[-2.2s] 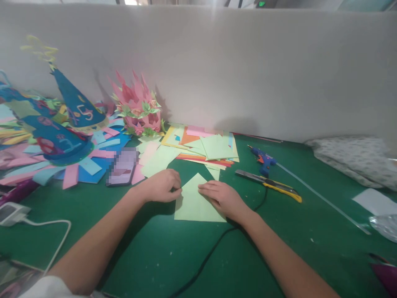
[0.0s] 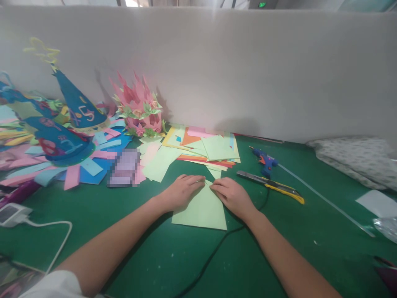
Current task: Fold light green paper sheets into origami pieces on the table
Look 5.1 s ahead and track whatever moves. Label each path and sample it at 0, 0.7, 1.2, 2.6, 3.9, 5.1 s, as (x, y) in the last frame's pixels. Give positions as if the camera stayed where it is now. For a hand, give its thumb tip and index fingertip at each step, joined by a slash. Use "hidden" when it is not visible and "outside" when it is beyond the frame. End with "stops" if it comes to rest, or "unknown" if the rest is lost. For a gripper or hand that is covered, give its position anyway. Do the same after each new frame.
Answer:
right hand: (214, 189)/(209, 189) (214, 190)/(208, 190) (215, 190)/(209, 189) (222, 190)/(213, 191) (227, 187)/(221, 192) (214, 186)/(209, 179)

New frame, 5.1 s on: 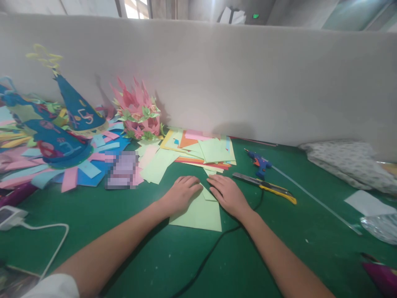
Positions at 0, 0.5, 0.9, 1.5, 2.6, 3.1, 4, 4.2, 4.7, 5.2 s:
left hand: (190, 192)/(202, 189) (191, 192)/(202, 189) (190, 192)/(202, 189) (189, 192)/(202, 189) (188, 192)/(202, 189) (190, 192)/(203, 189) (190, 192)/(203, 188) (192, 188)/(201, 183) (189, 183)/(190, 176) (187, 182)/(187, 178)
right hand: (211, 187)/(206, 181) (214, 184)/(210, 180) (215, 183)/(212, 179) (226, 183)/(220, 180) (231, 184)/(222, 182) (233, 186)/(225, 188) (213, 195)/(202, 194) (212, 195)/(200, 192) (212, 193)/(202, 192) (208, 194)/(198, 187)

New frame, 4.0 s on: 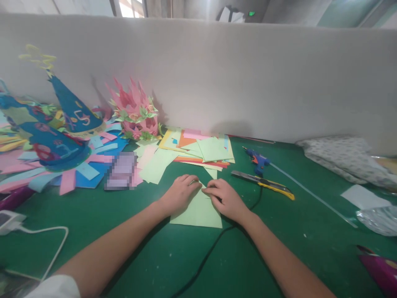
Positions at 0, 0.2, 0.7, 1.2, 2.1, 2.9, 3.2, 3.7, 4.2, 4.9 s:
left hand: (190, 191)/(202, 187) (191, 186)/(200, 182) (188, 182)/(189, 175) (186, 181)/(186, 177) (186, 185)/(188, 190) (187, 185)/(189, 192) (187, 185)/(189, 193) (187, 185)/(190, 192) (187, 186)/(190, 193) (183, 190)/(187, 193)
right hand: (212, 193)/(201, 193) (211, 193)/(199, 191) (211, 191)/(202, 191) (208, 192)/(197, 185) (208, 192)/(196, 183) (208, 192)/(195, 183) (208, 192)/(195, 183) (208, 192)/(196, 183) (209, 192)/(197, 183) (211, 192)/(199, 182)

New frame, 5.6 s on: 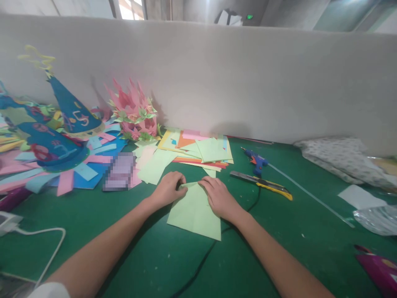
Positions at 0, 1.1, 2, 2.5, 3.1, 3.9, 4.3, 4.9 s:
light green folded paper sheet: (194, 209) (194, 210) (194, 210) (198, 202) (196, 198) (195, 190) stops
left hand: (185, 188)/(184, 185) (186, 195)/(187, 201) (193, 193)/(192, 196) (192, 208)/(188, 207) (192, 213)/(188, 199) (197, 198)/(186, 193) (197, 199)/(191, 195) (198, 197)/(195, 192)
right hand: (210, 193)/(199, 183) (209, 192)/(198, 183) (197, 197)/(197, 191) (192, 205)/(188, 186) (202, 192)/(198, 182) (207, 188)/(210, 182) stops

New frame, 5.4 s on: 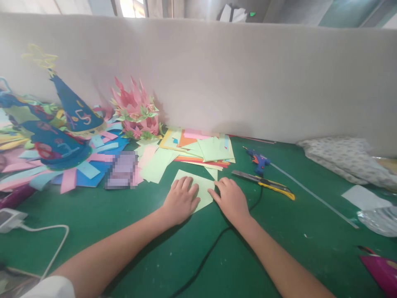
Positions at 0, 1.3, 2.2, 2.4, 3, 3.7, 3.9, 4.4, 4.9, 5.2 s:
left hand: (199, 197)/(197, 190) (201, 196)/(198, 191) (200, 205)/(199, 184) (201, 206)/(199, 184) (200, 206)/(201, 182) (200, 206)/(200, 183) stops
right hand: (210, 187)/(214, 187) (213, 184)/(212, 175) (201, 196)/(194, 197) (202, 196)/(194, 197) stops

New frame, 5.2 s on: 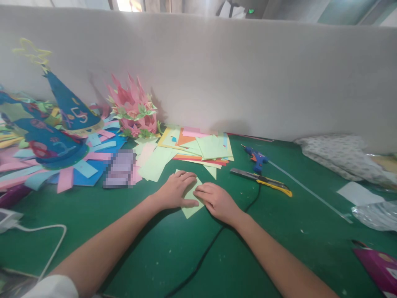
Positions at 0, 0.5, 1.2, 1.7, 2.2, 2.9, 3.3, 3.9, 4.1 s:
left hand: (199, 206)/(199, 183) (200, 201)/(198, 184) (196, 187)/(196, 184) (199, 189)/(196, 184) (199, 190)/(196, 184) (187, 173)/(191, 176) (139, 152)/(141, 145) (184, 178)/(181, 166) (183, 177)/(181, 163)
right hand: (200, 197)/(192, 197) (205, 185)/(198, 186) (216, 192)/(211, 195) (208, 189)/(206, 187) (213, 194)/(214, 198) (199, 195)/(191, 192) (199, 194)/(191, 192) (200, 193)/(194, 190) (199, 193)/(194, 190)

